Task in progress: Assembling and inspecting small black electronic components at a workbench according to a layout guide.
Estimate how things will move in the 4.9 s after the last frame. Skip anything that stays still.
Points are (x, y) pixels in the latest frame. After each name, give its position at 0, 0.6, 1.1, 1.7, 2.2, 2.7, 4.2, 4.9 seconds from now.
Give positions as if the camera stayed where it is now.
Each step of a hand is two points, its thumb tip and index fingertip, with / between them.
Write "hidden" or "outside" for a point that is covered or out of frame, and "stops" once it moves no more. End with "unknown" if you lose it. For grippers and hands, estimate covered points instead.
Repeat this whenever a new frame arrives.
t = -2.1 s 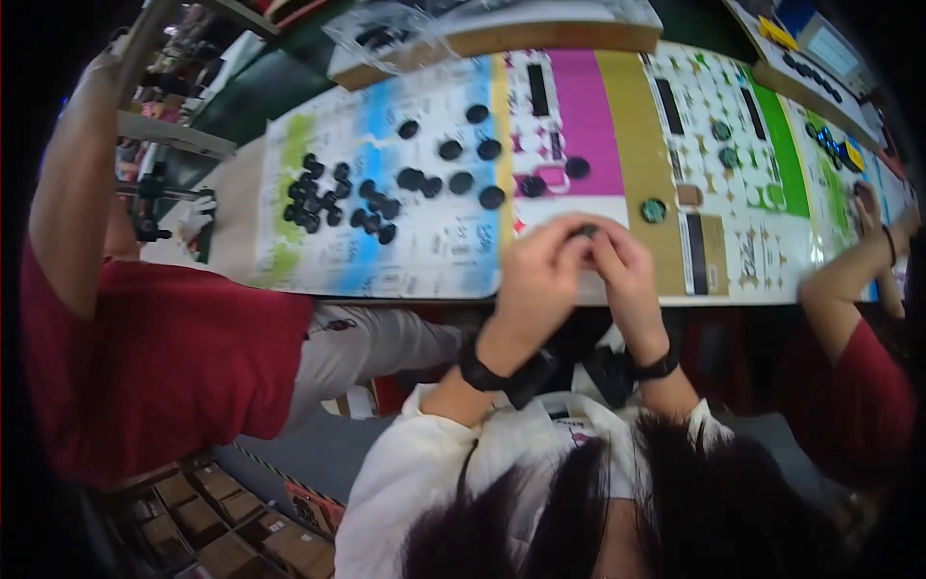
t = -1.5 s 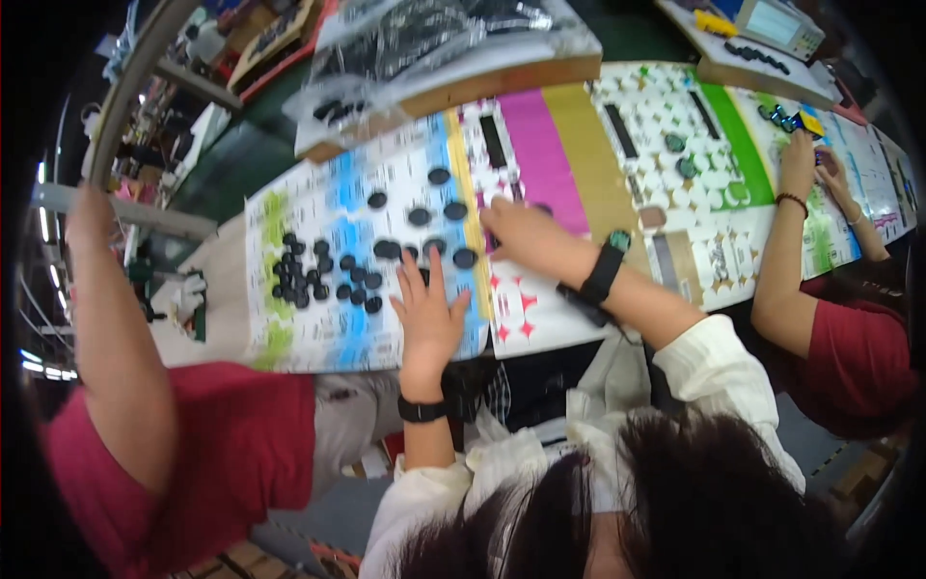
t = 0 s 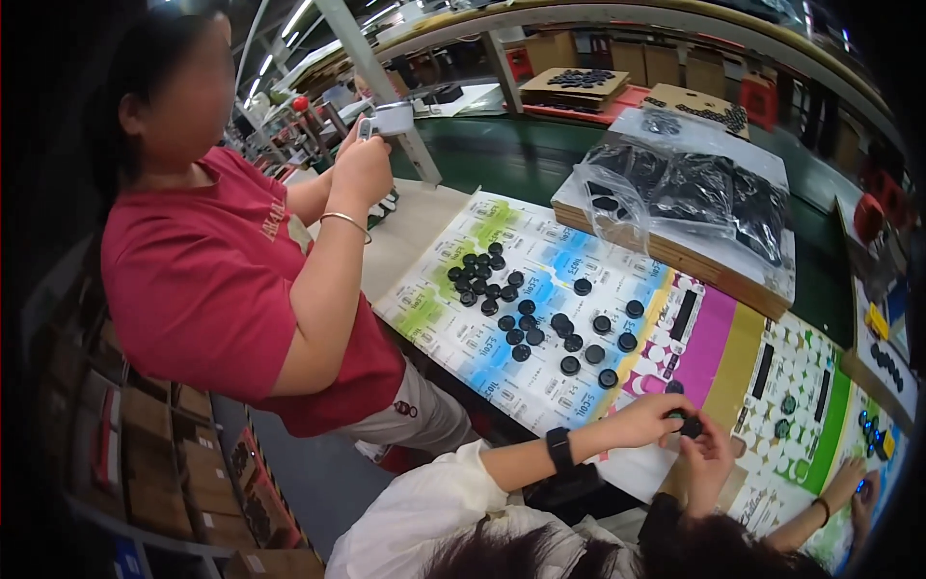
round black cap: (692, 427) (665, 417) (662, 419) (663, 425) (665, 429) (671, 430) (676, 392) (668, 395)
round housing with green circuit board: (676, 417) (649, 412) (655, 410) (658, 422) (661, 428) (666, 428) (669, 384) (661, 388)
left hand: (678, 425)/(692, 415) (654, 417)/(665, 400) (654, 417)/(666, 398) (657, 433)/(668, 410) (659, 435)/(668, 414) (658, 442)/(670, 421) (651, 403)/(671, 359) (647, 404)/(661, 368)
right hand: (682, 442)/(701, 415) (658, 434)/(673, 409) (657, 437)/(673, 410) (658, 446)/(674, 419) (660, 450)/(676, 423) (664, 453)/(680, 425) (654, 423)/(685, 376) (652, 420)/(678, 379)

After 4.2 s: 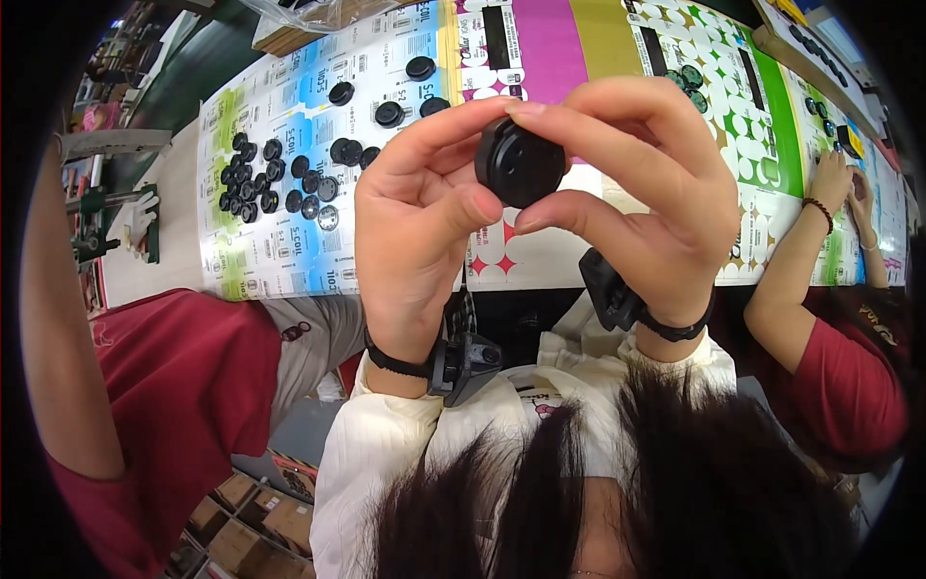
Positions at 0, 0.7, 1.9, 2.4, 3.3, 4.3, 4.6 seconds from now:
round black cap: (525, 165) (518, 173) (474, 165) (427, 138) (366, 108) stops
round housing with green circuit board: (495, 156) (489, 167) (470, 163) (425, 137) (366, 108) stops
round black cap: (530, 129) (530, 129) (530, 129) (542, 121) (724, 188) (564, 217) (560, 219)
round housing with green circuit board: hidden hidden (682, 134) (682, 134) (662, 154) (539, 203) (536, 207)
left hand: (494, 209)/(489, 97) (490, 207)/(484, 121) (468, 159)/(481, 133) (419, 126)/(391, 85) (671, 172)/(682, 147) (538, 241)/(541, 156) (539, 244)/(543, 163)
right hand: (533, 223)/(535, 110) (530, 213)/(525, 124) (519, 165)/(519, 131) (539, 128)/(537, 109) (708, 211)/(731, 159) (573, 268)/(579, 180) (559, 264)/(564, 179)

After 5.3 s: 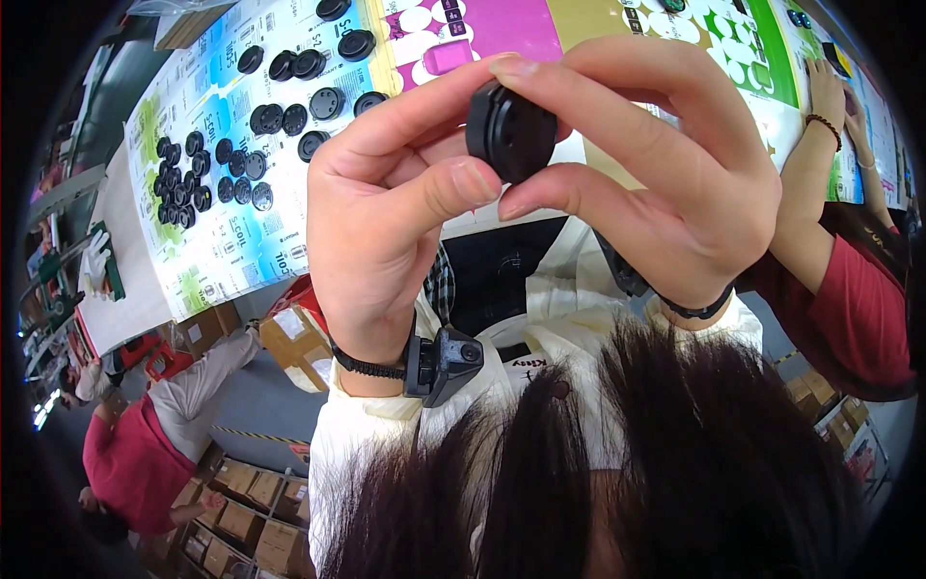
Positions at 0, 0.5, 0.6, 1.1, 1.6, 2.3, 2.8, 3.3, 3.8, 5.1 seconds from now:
round black cap: (519, 135) (434, 136) (401, 150) (193, 122) (213, 93) stops
round housing with green circuit board: (483, 124) (441, 141) (412, 151) (198, 118) (215, 94) stops
round black cap: hidden hidden hidden hidden hidden (785, 132) (748, 87) (498, 63) (423, 75) (346, 180)
round housing with green circuit board: hidden hidden hidden hidden hidden outside (576, 3) (416, 95) (348, 128) (309, 179)
left hand: (490, 172)/(491, 70) (434, 138)/(426, 90) (409, 157)/(403, 112) (203, 117)/(208, 92) (177, 103)/(176, 64) outside outside (422, 71)/(452, 45) (357, 112)/(379, 61) (374, 206)/(384, 83)
right hand: (545, 188)/(510, 78) (459, 148)/(442, 78) (443, 138)/(420, 73) (317, 98)/(305, 69) (259, 142)/(268, 138) (756, 137)/(749, 114) (729, 83)/(719, 55) (508, 95)/(491, 4) (472, 126)/(441, 21) (442, 209)/(378, 106)

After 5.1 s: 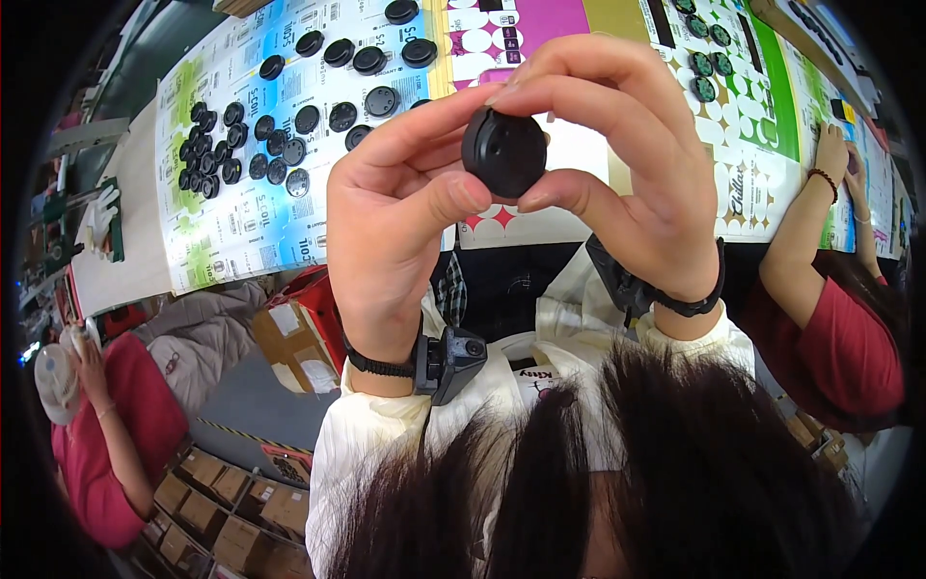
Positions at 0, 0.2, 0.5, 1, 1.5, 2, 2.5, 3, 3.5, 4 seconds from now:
round black cap: (509, 153) (513, 155) (500, 150) (481, 156) (353, 89) (304, 70) stops
round housing with green circuit board: (476, 143) (480, 146) (471, 143) (481, 167) (351, 91) (303, 69) stops
round black cap: hidden hidden hidden hidden hidden (326, 109) (608, 59) (708, 167) (706, 115) (746, 162)
round housing with green circuit board: hidden hidden hidden hidden hidden hidden hidden (623, 25) (503, 38) hidden
left hand: (482, 189)/(480, 92) (489, 190)/(486, 90) (487, 170)/(476, 96) (473, 170)/(472, 115) (313, 93)/(316, 60) (260, 133)/(251, 101) outside (610, 38)/(599, 21) (513, 33)/(520, 16) outside
right hand: (521, 208)/(506, 109) (522, 196)/(516, 106) (524, 178)/(503, 112) (494, 179)/(470, 119) (445, 92)/(436, 66) (347, 116)/(339, 113) (604, 65)/(601, 38) (715, 180)/(710, 155) (720, 120)/(706, 86) (758, 164)/(751, 142)

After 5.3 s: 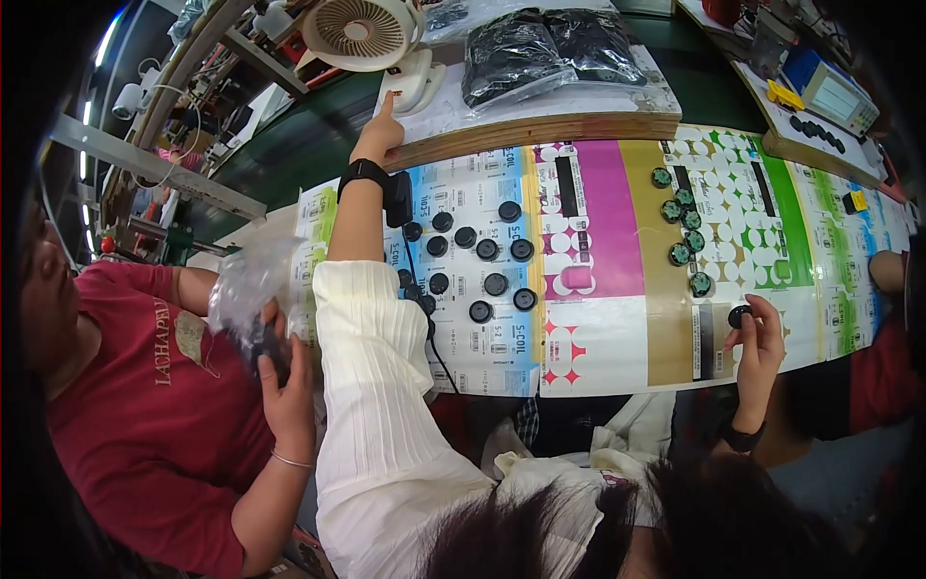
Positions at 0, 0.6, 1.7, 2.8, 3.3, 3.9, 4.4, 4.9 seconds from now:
round black cap: (741, 316) (735, 313) (628, 347) (668, 351) (610, 351) (606, 350) (603, 347) (597, 352)
round housing with green circuit board: hidden hidden (603, 350) (601, 338) (591, 329) (589, 339) (588, 337) (590, 352)
left hand: (388, 135)/(390, 92) (389, 140)/(389, 100) (591, 360)/(597, 310) (586, 345)/(601, 298) (576, 323)/(585, 296) (582, 358)/(591, 307) (582, 359)/(590, 308) (585, 347)/(589, 320)
right hand: (749, 317)/(746, 300) (735, 318)/(737, 299) (619, 374)/(635, 320) (636, 395)/(668, 316) (604, 374)/(619, 324) (605, 372)/(613, 324) (607, 370)/(608, 324) (601, 359)/(603, 328)

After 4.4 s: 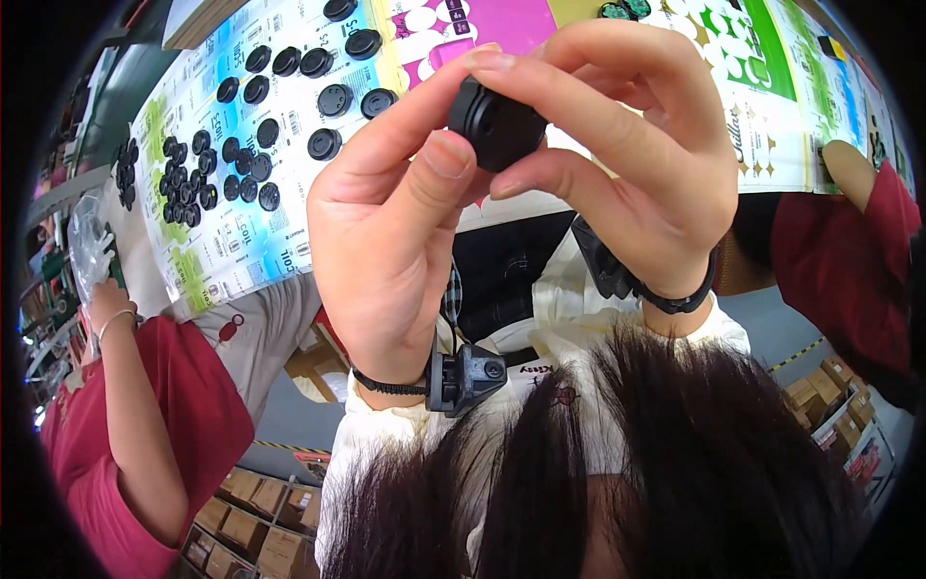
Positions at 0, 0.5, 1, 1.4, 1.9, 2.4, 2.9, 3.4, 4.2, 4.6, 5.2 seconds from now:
round black cap: (506, 127) (495, 140) (495, 131) (361, 143) (353, 135) (349, 112) hidden hidden hidden hidden hidden
round housing with green circuit board: (466, 113) (480, 144) (493, 137) (361, 143) (353, 135) (349, 112) hidden hidden hidden hidden hidden
round black assembled component: (378, 103) (378, 103) (378, 103) (378, 103) (350, 87) (358, 68) (323, 41) hidden hidden hidden hidden
pile of round black caps: hidden hidden hidden hidden hidden hidden hidden (267, 136) (301, 161) (308, 159) (403, 141)
left hand: (449, 153)/(464, 67) (467, 136)/(468, 87) (486, 140)/(492, 98) (403, 169)/(375, 123) (397, 209)/(326, 162) (415, 173)/(343, 126) (403, 123)/(337, 73) (303, 194)/(248, 155) (305, 150)/(251, 114) (350, 204)/(263, 132) (432, 174)/(349, 82)
right hand: (528, 176)/(504, 72) (508, 155)/(492, 78) (507, 141)/(486, 100) (514, 130)/(497, 98) (376, 125)/(359, 113) (377, 130)/(340, 117) (344, 55)/(300, 29) (286, 47)/(285, 5) (361, 164)/(284, 124) (382, 172)/(274, 127) (443, 146)/(365, 102)

